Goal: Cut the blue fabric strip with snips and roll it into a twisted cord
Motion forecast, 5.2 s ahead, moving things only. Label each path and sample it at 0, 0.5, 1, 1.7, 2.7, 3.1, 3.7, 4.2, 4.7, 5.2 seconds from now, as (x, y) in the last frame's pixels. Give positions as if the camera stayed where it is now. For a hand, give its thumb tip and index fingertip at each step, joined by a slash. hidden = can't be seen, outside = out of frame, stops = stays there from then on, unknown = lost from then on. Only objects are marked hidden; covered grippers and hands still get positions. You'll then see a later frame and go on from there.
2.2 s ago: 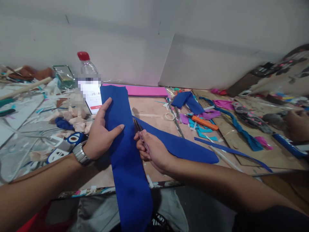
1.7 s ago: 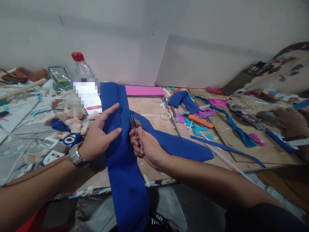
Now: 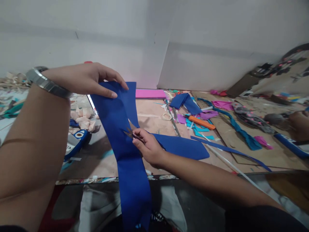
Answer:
small metal snips: (132, 133) (137, 129) (139, 129) (141, 128) (142, 132) (143, 131) (142, 130) (142, 126) stops
wide blue fabric strip: (128, 155) (129, 152) (130, 150) (132, 149) (136, 147) stops
wide blue fabric strip: (169, 144) (167, 142) (167, 140) (167, 140) (169, 139) (173, 140) stops
left hand: (113, 95)/(120, 85) (114, 92)/(126, 85) (121, 82)/(125, 81) (122, 99)/(138, 82) (116, 99)/(134, 72) (116, 100)/(133, 73) (119, 99)/(136, 77) (119, 97)/(135, 75) (125, 98)/(138, 76) (125, 101)/(139, 80)
right hand: (132, 138)/(132, 136) (136, 132)/(134, 132) (140, 129)/(134, 129) (142, 128)/(134, 130) (139, 130)/(129, 134) (148, 130)/(137, 134) (145, 130)/(135, 132) (141, 129)/(137, 122) (142, 128)/(136, 123) (142, 125)/(140, 131)

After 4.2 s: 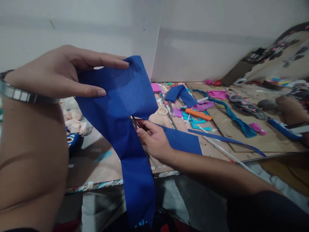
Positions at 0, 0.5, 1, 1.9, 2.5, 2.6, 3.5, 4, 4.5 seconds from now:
small metal snips: (136, 124) (136, 126) (136, 125) (137, 120) (134, 124) (135, 126) (135, 119) stops
left hand: (105, 94)/(123, 67) (112, 95)/(126, 68) (112, 98)/(127, 73) (113, 97)/(130, 75) (111, 97)/(127, 73) (111, 96)/(127, 72) (113, 95)/(129, 71) (113, 94)/(128, 70) (114, 94)/(129, 68)
right hand: (135, 128)/(131, 121) (136, 128)/(130, 122) (136, 123)/(135, 130) (137, 123)/(137, 125) (133, 127)/(134, 119) (133, 128)/(135, 117) (137, 122)/(139, 125) stops

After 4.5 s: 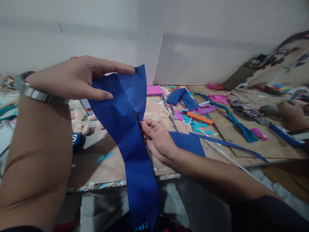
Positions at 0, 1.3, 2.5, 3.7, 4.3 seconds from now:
small metal snips: (139, 120) (139, 117) (140, 117) (140, 114) (140, 113)
left hand: (120, 96)/(134, 72) (121, 99)/(138, 75) (121, 98)/(137, 74) (123, 101)/(143, 76) (123, 103)/(143, 74)

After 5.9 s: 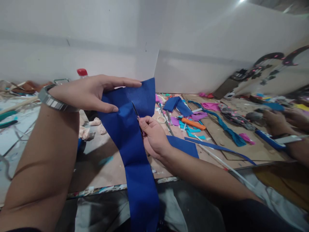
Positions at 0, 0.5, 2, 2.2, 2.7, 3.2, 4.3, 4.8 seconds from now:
small metal snips: (137, 115) (137, 114) (134, 107) (132, 106) (132, 105) (131, 104) (131, 100) (146, 104)
wide blue fabric strip: (135, 157) (134, 158) (130, 160) (129, 160) (127, 160) (125, 160) (123, 159) (132, 130)
wide blue fabric strip: (174, 143) (174, 143) (176, 141) (176, 141) (176, 141) (177, 142) (184, 146) (184, 146)
left hand: (123, 110)/(142, 86) (123, 111)/(142, 86) (121, 113)/(143, 84) (120, 113)/(143, 83) (119, 113)/(144, 82) (120, 112)/(142, 77) (117, 109)/(139, 69) (112, 67)/(98, 14)
right hand: (139, 119)/(143, 125) (138, 119)/(142, 124) (135, 110)/(139, 115) (133, 109)/(138, 114) (132, 108)/(138, 115) (131, 106)/(138, 115) (131, 101)/(137, 109) (143, 105)/(137, 108)

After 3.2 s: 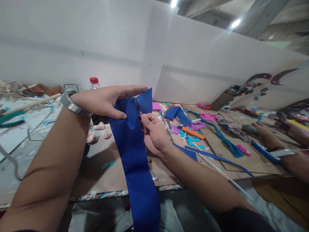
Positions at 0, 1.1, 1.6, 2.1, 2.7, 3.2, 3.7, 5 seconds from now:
small metal snips: (140, 111) (139, 108) (152, 112) (172, 65) (126, 110) (107, 117) (105, 117) (163, 130)
wide blue fabric strip: (136, 162) (134, 162) (142, 135) (166, 50) (147, 112) stops
wide blue fabric strip: (181, 149) (187, 152) (187, 152) (187, 152) (150, 154) (146, 159) (144, 160) (131, 145)
left hand: (130, 119)/(151, 90) (127, 116)/(148, 83) (127, 80)/(121, 40) unknown
right hand: (141, 114)/(145, 122) (140, 109)/(143, 117) (151, 113)/(144, 116) (169, 62)/(164, 72) (121, 109)/(124, 112) (100, 123)/(107, 114) (100, 122)/(106, 115) (157, 132)/(157, 132)

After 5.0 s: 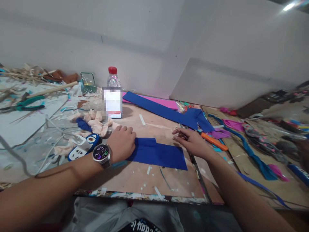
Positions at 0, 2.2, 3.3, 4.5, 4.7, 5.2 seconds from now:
small metal snips: (182, 135) (171, 131) stops
wide blue fabric strip: (151, 153) (119, 146) (134, 143) stops
left hand: (134, 140)/(131, 141) (87, 107)/(62, 70) (161, 166)/(153, 157) (162, 168)/(162, 153) stops
right hand: (174, 136)/(172, 135) (160, 159)/(154, 151) (163, 149)/(158, 144) (163, 148)/(163, 144) (164, 149)/(164, 148) (166, 144)/(166, 146)

